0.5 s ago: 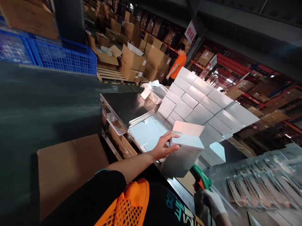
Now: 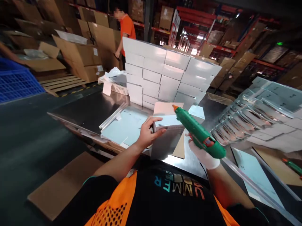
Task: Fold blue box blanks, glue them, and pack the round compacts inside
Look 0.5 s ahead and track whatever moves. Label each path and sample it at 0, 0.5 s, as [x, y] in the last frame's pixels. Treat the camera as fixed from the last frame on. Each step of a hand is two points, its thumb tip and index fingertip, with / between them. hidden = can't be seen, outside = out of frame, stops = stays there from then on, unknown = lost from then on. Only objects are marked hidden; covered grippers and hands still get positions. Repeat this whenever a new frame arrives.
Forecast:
light blue cardboard box: [167, 133] [174, 132]
left hand: [165, 128]/[161, 119] [175, 132]/[170, 122]

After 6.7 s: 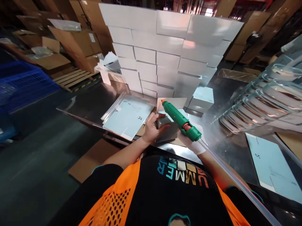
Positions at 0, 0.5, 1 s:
light blue cardboard box: [170, 124] [164, 122] [170, 122]
green hot glue gun: [181, 121] [187, 127] [184, 137]
left hand: [170, 124]/[164, 117] [158, 118]/[156, 112] [165, 123]/[161, 116]
right hand: [178, 128]/[180, 130] [192, 121]/[187, 127] [178, 119]/[177, 114]

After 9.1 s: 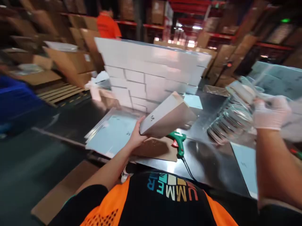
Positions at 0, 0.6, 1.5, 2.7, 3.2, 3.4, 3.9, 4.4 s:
light blue cardboard box: [168, 117] [170, 141] [166, 131] [162, 139] [162, 139] [161, 140] [163, 142] [163, 142]
green hot glue gun: [178, 141] [178, 141] hidden hidden [193, 135] [184, 145] [182, 159] [182, 159]
round compact in clear plastic tray: [245, 94] [192, 138] hidden hidden hidden hidden hidden hidden
left hand: [157, 133]/[151, 116] [157, 150]/[153, 135] [160, 137]/[156, 125] [162, 136]/[158, 128] [160, 136]/[155, 129] [156, 133]/[153, 127] [157, 137]/[155, 131] [154, 143]/[159, 136]
right hand: [246, 98]/[238, 107] [189, 129]/[193, 133] [169, 126]/[173, 119] unknown

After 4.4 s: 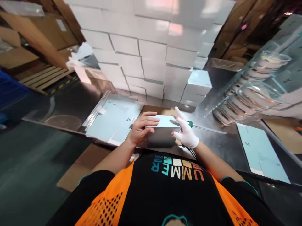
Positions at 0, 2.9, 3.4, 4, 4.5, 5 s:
light blue cardboard box: [163, 129] [206, 69] stops
light blue cardboard box: [115, 119] [148, 128] [162, 132] [166, 135] [174, 134] [168, 139]
green hot glue gun: [190, 124] hidden [196, 128] [192, 116] [194, 140] hidden
left hand: [154, 131]/[158, 123] [134, 118]/[132, 106] [164, 128]/[155, 114] [156, 124]/[147, 111] [167, 130]/[160, 117] [165, 135]/[162, 125]

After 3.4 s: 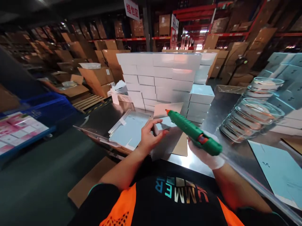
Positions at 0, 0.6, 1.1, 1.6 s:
light blue cardboard box: [166, 133] [168, 135] [174, 137] [169, 140]
green hot glue gun: [193, 132] [194, 128] [194, 144] hidden
left hand: [167, 129]/[161, 121] [162, 125]/[157, 119] [170, 131]/[166, 124] [168, 134]/[166, 130]
right hand: [188, 138]/[191, 138] [190, 128]/[190, 133] [185, 121]/[183, 115] [182, 135]/[178, 131]

